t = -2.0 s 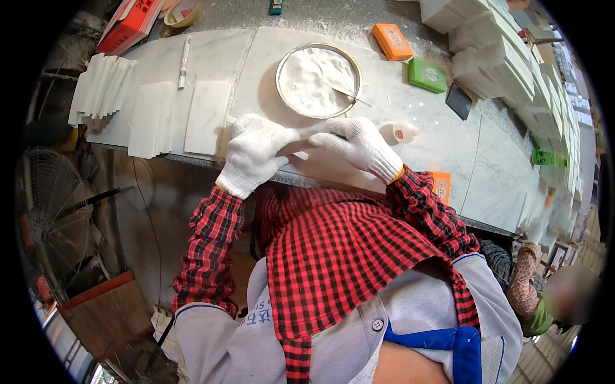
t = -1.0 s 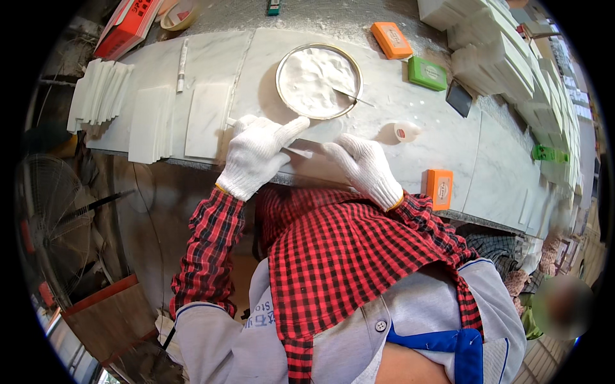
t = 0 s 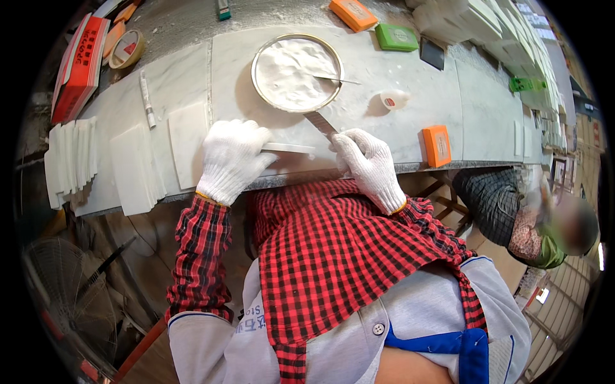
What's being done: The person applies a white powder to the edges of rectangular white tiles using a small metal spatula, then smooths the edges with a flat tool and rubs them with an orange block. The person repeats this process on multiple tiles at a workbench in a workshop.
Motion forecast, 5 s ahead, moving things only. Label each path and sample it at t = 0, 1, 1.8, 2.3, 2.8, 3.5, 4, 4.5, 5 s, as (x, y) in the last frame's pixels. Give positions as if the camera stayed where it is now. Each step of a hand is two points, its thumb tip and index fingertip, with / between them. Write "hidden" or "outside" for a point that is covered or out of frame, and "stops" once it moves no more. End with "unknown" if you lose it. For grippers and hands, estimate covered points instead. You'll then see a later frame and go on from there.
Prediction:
white rectangular marble tile: (272, 148) (290, 148) (292, 150) (292, 151) (294, 152) (294, 151) (297, 152) (293, 152) (292, 142)
flat metal scraper blade: (322, 125) (331, 125) (332, 126) (331, 127) (354, 124) (329, 129) (351, 137) (334, 156) (364, 127)
left hand: (269, 152)/(265, 142) (300, 152)/(286, 147) (304, 153)/(291, 147) (303, 152)/(291, 145) (305, 151)/(292, 148) (304, 151)/(291, 150) (293, 157)/(293, 149) (289, 154)/(290, 146) (297, 151)/(289, 142)
right hand: (336, 138)/(331, 148) (347, 137)/(341, 142) (342, 140)/(340, 145) (342, 139)/(342, 148) (360, 141)/(351, 145) (333, 147)/(332, 149) (369, 134)/(365, 137) (347, 147)/(351, 141) (381, 123)/(375, 134)

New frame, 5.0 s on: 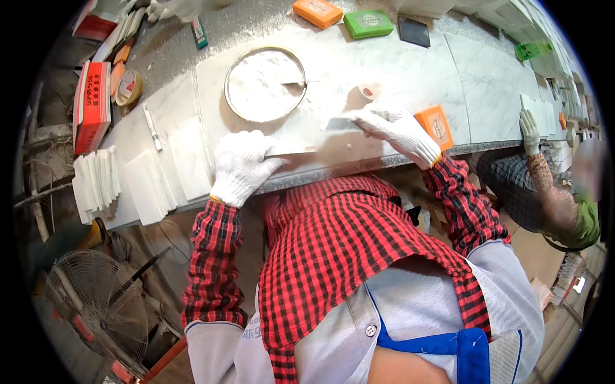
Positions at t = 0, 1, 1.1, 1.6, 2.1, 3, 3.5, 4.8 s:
white rectangular marble tile: (276, 150) (318, 154) (319, 155) (318, 150) (316, 150) (304, 157) (305, 161) (299, 155)
flat metal scraper blade: (340, 124) (364, 107) (367, 111) (375, 137) (374, 103) (329, 143) (334, 148) (376, 150)
left hand: (282, 157)/(274, 150) (323, 152)/(309, 148) (322, 148)/(310, 145) (321, 141)/(306, 143) (317, 177)/(317, 128) (316, 187)/(322, 139) (317, 187)/(324, 142) (340, 202)/(361, 196)
right hand: (355, 117)/(355, 129) (380, 128)/(363, 113) (383, 135)/(366, 120) (386, 148)/(375, 153) (374, 125)/(365, 125) (344, 138)/(340, 132) (350, 149)/(348, 144) (375, 163)/(383, 160)

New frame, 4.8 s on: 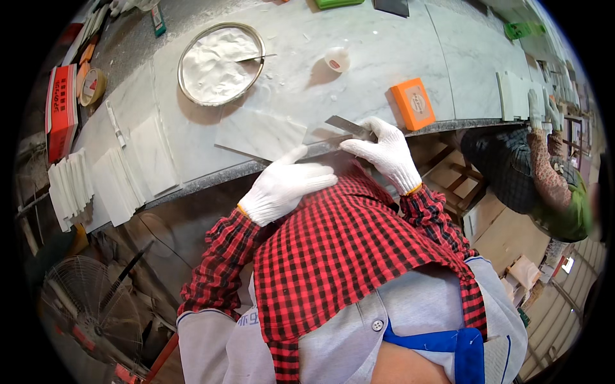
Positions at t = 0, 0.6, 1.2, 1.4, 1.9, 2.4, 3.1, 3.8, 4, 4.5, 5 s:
white rectangular marble tile: (261, 136) (263, 137) (269, 137) (261, 138) (257, 155) (237, 143) (234, 149) (233, 146) stops
flat metal scraper blade: (348, 127) (301, 124) (335, 130) (333, 125) (307, 119) (272, 90) (246, 84) (249, 87) (246, 90) (241, 91) (238, 90)
left hand: (309, 185)/(332, 178) (291, 169)/(289, 118) (271, 165)/(277, 109) (268, 162)/(269, 112) (257, 139)/(254, 113) (233, 122)/(228, 97) (230, 130)/(226, 103) (232, 132)/(227, 106) (230, 129)/(225, 102) stops
right hand: (347, 141)/(357, 137) (324, 126)/(303, 115) (346, 148)/(337, 129) (347, 140)/(338, 131) (310, 127)/(313, 126) (284, 91)/(293, 104) (265, 83)/(260, 73) (267, 81)/(262, 80) (266, 84)/(260, 82) (262, 86)/(256, 79) (259, 87)/(251, 78)

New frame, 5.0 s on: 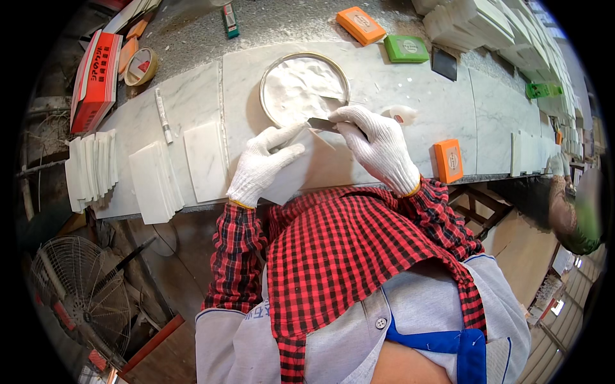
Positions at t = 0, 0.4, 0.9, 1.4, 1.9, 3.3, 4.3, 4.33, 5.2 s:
white rectangular marble tile: (296, 167) (298, 166) (298, 165) (298, 166) (297, 167) (320, 173) (332, 173) (332, 173) (321, 180)
flat metal scraper blade: (324, 125) (334, 120) (323, 124) (326, 130) (321, 136) (336, 129) stops
small white glue bottle with red label: (403, 115) (403, 115) (403, 115) (403, 115) (403, 115) (398, 114) (400, 144) (400, 144) (428, 130)
left hand: (300, 150)/(297, 125) (299, 149)/(296, 124) (299, 148)/(295, 123) (299, 146)/(295, 123) (300, 146)/(297, 124) (325, 153)/(320, 125) (342, 151)/(336, 116) (342, 151)/(336, 116) (325, 158)/(316, 122)
right hand: (342, 126)/(335, 116) (350, 125)/(345, 114) (339, 120)/(332, 114) (345, 126)/(337, 118) (339, 134)/(332, 122) (395, 123)/(396, 107) (408, 131)/(395, 136) (408, 131)/(394, 136) (423, 133)/(416, 118)

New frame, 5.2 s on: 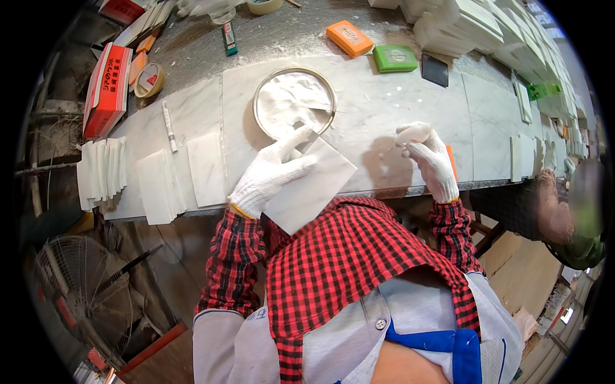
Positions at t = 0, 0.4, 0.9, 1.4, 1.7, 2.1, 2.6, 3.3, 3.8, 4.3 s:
white rectangular marble tile: (309, 185) (285, 175) (278, 165) (309, 150) (334, 128) (297, 155) (285, 177) (290, 175) (280, 160) (239, 152)
flat metal scraper blade: (309, 132) (309, 132) (309, 132) hidden hidden hidden (311, 125) (306, 125) (320, 93) (324, 88)
small white glue bottle with red label: (413, 134) (405, 118) stops
left hand: (311, 164)/(306, 132) (275, 148)/(264, 125) (264, 136)/(253, 121) (273, 129)/(264, 124) (261, 139)/(264, 132) (280, 142)/(299, 140) (273, 162)/(285, 163) (278, 157)/(293, 160) (269, 148)/(305, 156) (247, 152)/(271, 158)
right hand: (410, 138)/(404, 124) (399, 127)/(407, 114) (338, 178)/(335, 177) (315, 159)/(319, 162) (338, 136)/(346, 142) (330, 155)/(330, 154) (326, 140)/(327, 124) (334, 133)/(328, 122) (352, 115)/(350, 102) (344, 99)/(340, 91)

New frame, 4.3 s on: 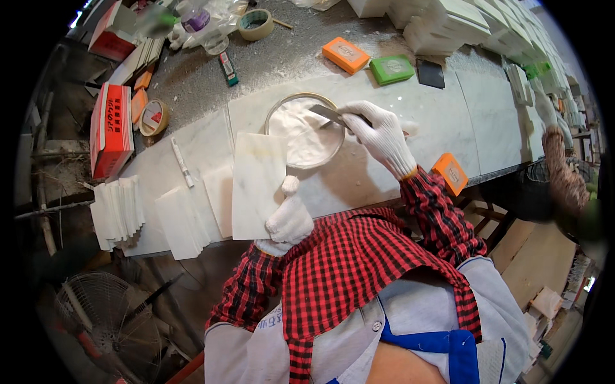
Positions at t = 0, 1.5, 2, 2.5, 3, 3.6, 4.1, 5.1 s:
white rectangular marble tile: (259, 185) (333, 190) (359, 193) (355, 184) (344, 189) (347, 191) (342, 190) (337, 192)
flat metal scraper blade: (328, 114) (376, 165) (405, 168) (401, 174) (404, 181) (371, 174) (365, 175) (367, 184)
left hand: (265, 183)/(291, 189) (331, 176)/(351, 195) (358, 190)/(339, 186) (356, 199)/(352, 155) (330, 205)/(343, 166) (356, 214)/(360, 171) (357, 214)/(355, 174) (355, 214)/(354, 176)
right hand: (347, 120)/(342, 111) (387, 173)/(383, 156) (416, 178)/(413, 174) (416, 172)/(415, 169) (419, 177)/(418, 175) (384, 164)/(380, 160) (376, 165)/(372, 162) (380, 185)/(382, 184)

